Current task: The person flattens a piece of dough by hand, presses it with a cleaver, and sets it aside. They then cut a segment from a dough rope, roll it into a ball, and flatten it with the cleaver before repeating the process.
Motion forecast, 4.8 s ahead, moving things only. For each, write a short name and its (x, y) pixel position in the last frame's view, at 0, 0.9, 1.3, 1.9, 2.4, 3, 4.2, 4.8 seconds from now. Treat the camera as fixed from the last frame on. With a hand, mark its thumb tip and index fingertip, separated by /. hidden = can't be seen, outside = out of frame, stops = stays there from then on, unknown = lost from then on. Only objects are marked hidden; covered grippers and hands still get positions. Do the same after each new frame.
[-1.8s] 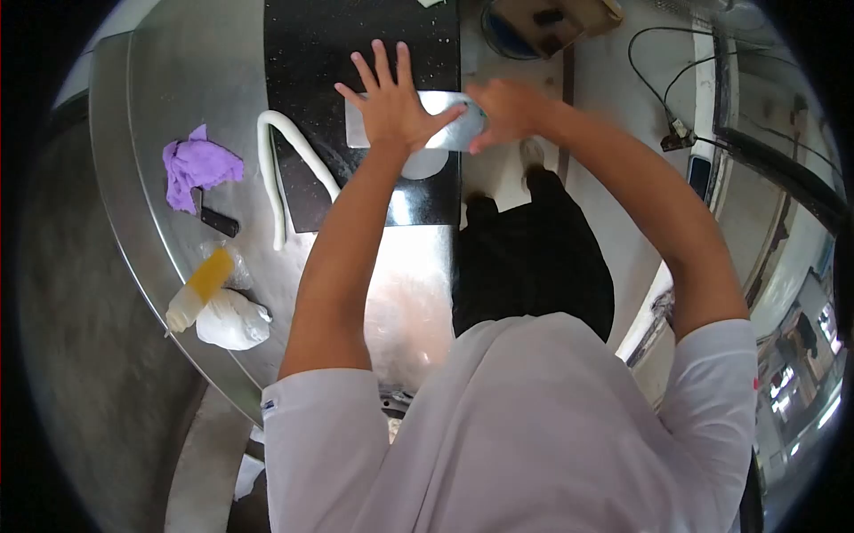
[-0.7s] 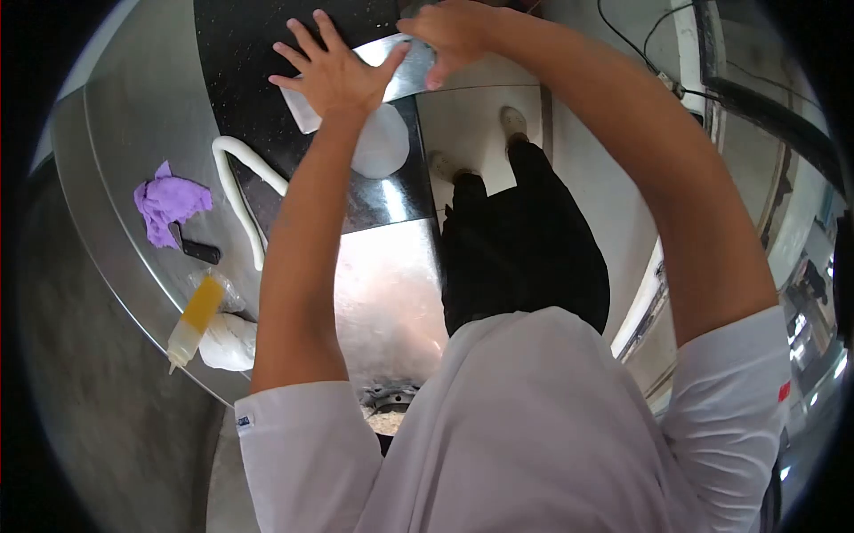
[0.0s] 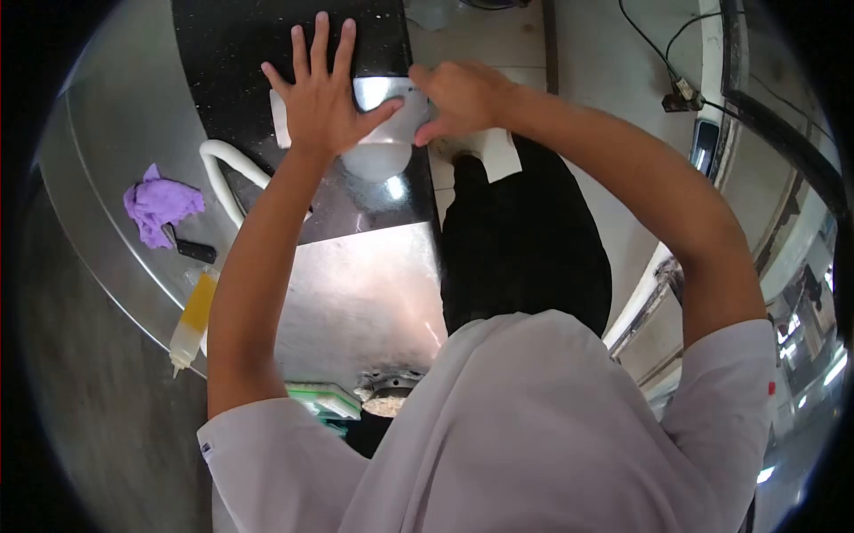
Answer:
cleaver with green handle: (390, 109) (463, 144) (474, 71) (433, 152) (374, 67) (321, 94) (522, 51) hidden
white dough wrapper: (376, 153) (372, 166) (373, 160) (301, 134) (208, 7) stops
left hand: (399, 99)/(350, 23) (368, 132)/(406, 108) (372, 116)/(382, 107) (305, 112)/(301, 89) (204, 25)/(189, 29) (241, 222)/(231, 216) (379, 151)/(361, 151) (432, 75)/(344, 55)
right hand: (419, 147)/(425, 88) (479, 189)/(484, 155) (507, 114)/(516, 89) (469, 181)/(475, 146) (422, 67)/(432, 40) (378, 71)/(371, 51) (544, 98)/(553, 88) outside

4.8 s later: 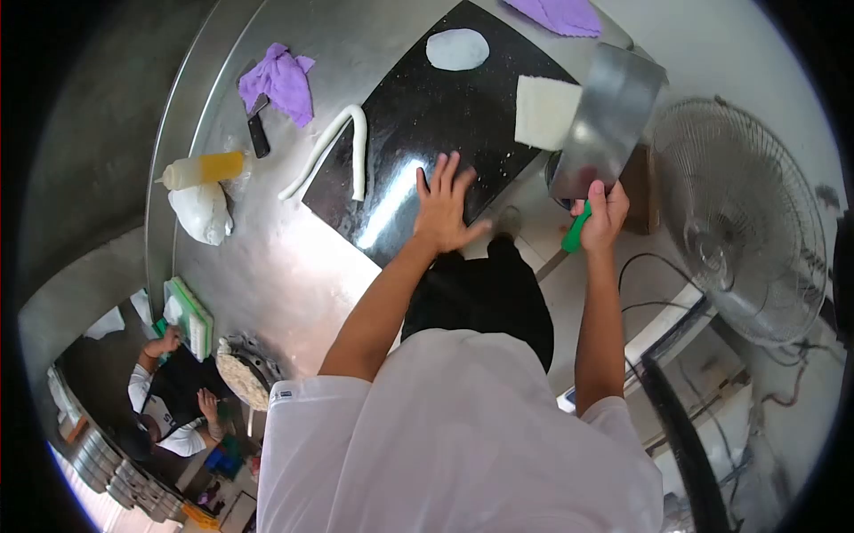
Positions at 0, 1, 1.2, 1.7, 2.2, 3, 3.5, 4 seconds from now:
cleaver with green handle: (600, 139) (551, 141) (556, 223) (452, 247) (446, 213) (447, 231) (456, 248) (466, 231)
left hand: (488, 222)/(468, 168) (465, 220)/(468, 193) (459, 145)/(452, 126) (438, 165)/(410, 126) (466, 203)/(473, 146) (464, 235)/(498, 182) (478, 249)/(502, 195) (483, 224)/(492, 168)
right hand: (588, 176)/(580, 177) (546, 152)/(550, 179) (542, 240)/(541, 264) (449, 286)/(468, 277) (446, 245)/(475, 216) (435, 263)/(468, 241) (448, 275)/(480, 250) (465, 257)/(491, 225)

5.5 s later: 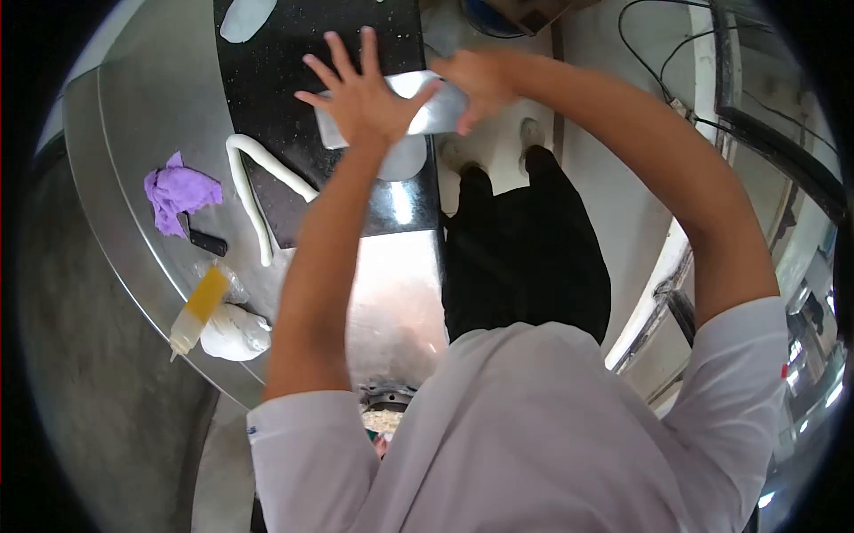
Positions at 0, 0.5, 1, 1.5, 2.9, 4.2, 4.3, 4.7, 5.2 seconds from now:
cleaver with green handle: (430, 107) (430, 96) (394, 89) (388, 34) (428, 197) (332, 71) (313, 92) (287, 150) (296, 155)
white dough piece: (403, 156) (403, 156) (403, 156) (403, 156) (334, 161) (248, 18) stops
left hand: (435, 84)/(370, 25) (439, 77)/(376, 16) (407, 75)/(383, 4) (387, 35)/outside (336, 181)/(329, 157) (238, 208)/(229, 207) (285, 218)/(269, 212) (308, 208)/(292, 204) (307, 205)/(297, 201)
right hand: (464, 130)/(440, 74) (466, 120)/(441, 67) (423, 125)/(424, 64) (408, 63)/(418, 32) (467, 219)/(472, 189) (375, 49)/(369, 33) (352, 60)/(345, 44) (315, 113)/(301, 101) (323, 116)/(304, 108)

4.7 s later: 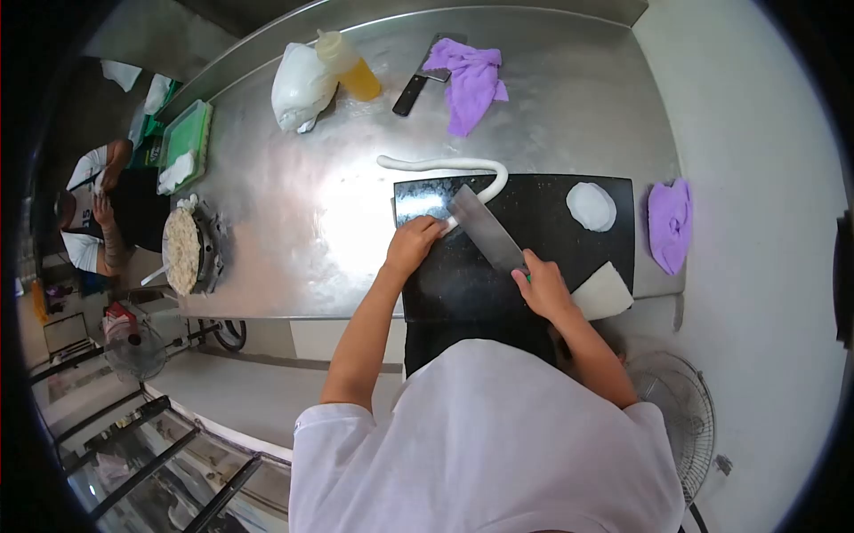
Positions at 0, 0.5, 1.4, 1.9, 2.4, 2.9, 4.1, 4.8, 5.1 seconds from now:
cleaver with green handle: (492, 237) (490, 247) (498, 345) (480, 380) (525, 374) (589, 341) (564, 357) (519, 374) (608, 332)
white dough piece: hidden (447, 227) (431, 286) (459, 296) stops
left hand: (436, 230)/(444, 220) (438, 228)/(444, 221) (433, 282)/(445, 275) (459, 291)/(473, 285) (490, 287)/(504, 268) (501, 302)/(508, 257) (503, 307)/(511, 273) (501, 308)/(520, 269) (501, 308)/(517, 266)
right hand: (515, 268)/(525, 259) (514, 279)/(522, 265) (484, 365)/(494, 367) (463, 395)/(467, 398) (511, 394)/(513, 389) (576, 352)/(567, 351) (548, 363)/(539, 366) (505, 384)/(497, 389) (593, 336)/(586, 333)

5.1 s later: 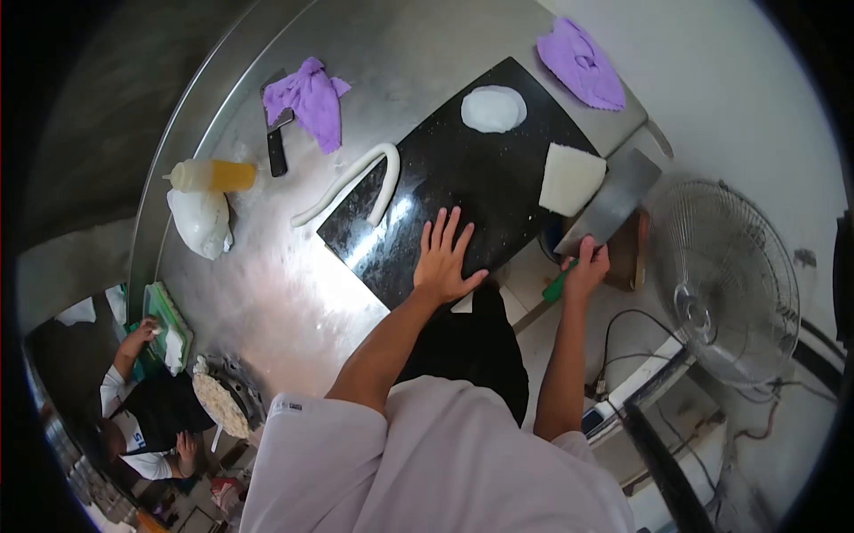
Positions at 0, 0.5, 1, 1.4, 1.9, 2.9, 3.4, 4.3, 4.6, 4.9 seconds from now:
cleaver with green handle: (602, 216) (591, 204) (555, 339) (472, 304) (455, 281) (462, 281) (465, 278) (472, 296) (466, 297) (488, 269)
left hand: (485, 268)/(469, 220) (483, 268)/(467, 231) (465, 210)/(451, 179) (437, 216)/(410, 181) (473, 262)/(480, 211) (483, 275)/(516, 235) (486, 275)/(526, 239) (488, 294)/(520, 250) (484, 289)/(508, 241) (505, 262)/(519, 207)
right hand: (589, 231)/(582, 232) (582, 220)/(578, 229) (542, 354)/(538, 362) (469, 338)/(484, 329) (457, 306)/(486, 287) (449, 308)/(486, 289) (449, 302)/(485, 285) (462, 320)/(495, 294) (464, 325)/(490, 288) (492, 295)/(513, 258)

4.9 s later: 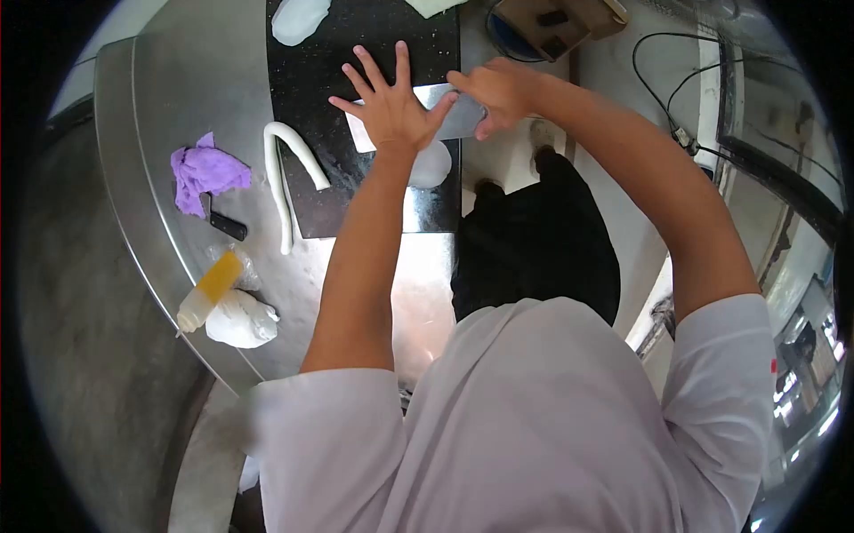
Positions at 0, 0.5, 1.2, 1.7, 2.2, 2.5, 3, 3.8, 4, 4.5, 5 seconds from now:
cleaver with green handle: (447, 113) (454, 113) (456, 100) (443, 94) (436, 103) (434, 110) (431, 89) (523, 217) (550, 164) (461, 159) (520, 219)
white dough piece: (428, 164) (428, 164) (428, 164) (428, 164) (428, 164) (428, 164) (428, 164) (425, 168) (423, 166) (419, 172) (392, 148)
left hand: (455, 92)/(403, 39) (457, 91)/(408, 38) (459, 78)/(408, 28) (445, 76)/(420, 13) (445, 96)/(441, 30) (434, 101)/(433, 37) (451, 89)/(441, 14) (424, 139)/(454, 130) (426, 136)/(438, 132) (417, 156)/(426, 146) (371, 162)/(376, 136)
right hand: (479, 131)/(459, 82) (491, 129)/(466, 79) (488, 117)/(456, 65) (472, 119)/(460, 69) (458, 139)/(464, 88) (462, 144)/(463, 91) (461, 131)/(468, 83) (536, 252)/(550, 213) (560, 207)/(577, 174) (467, 181)/(480, 146) (540, 256)/(558, 230)

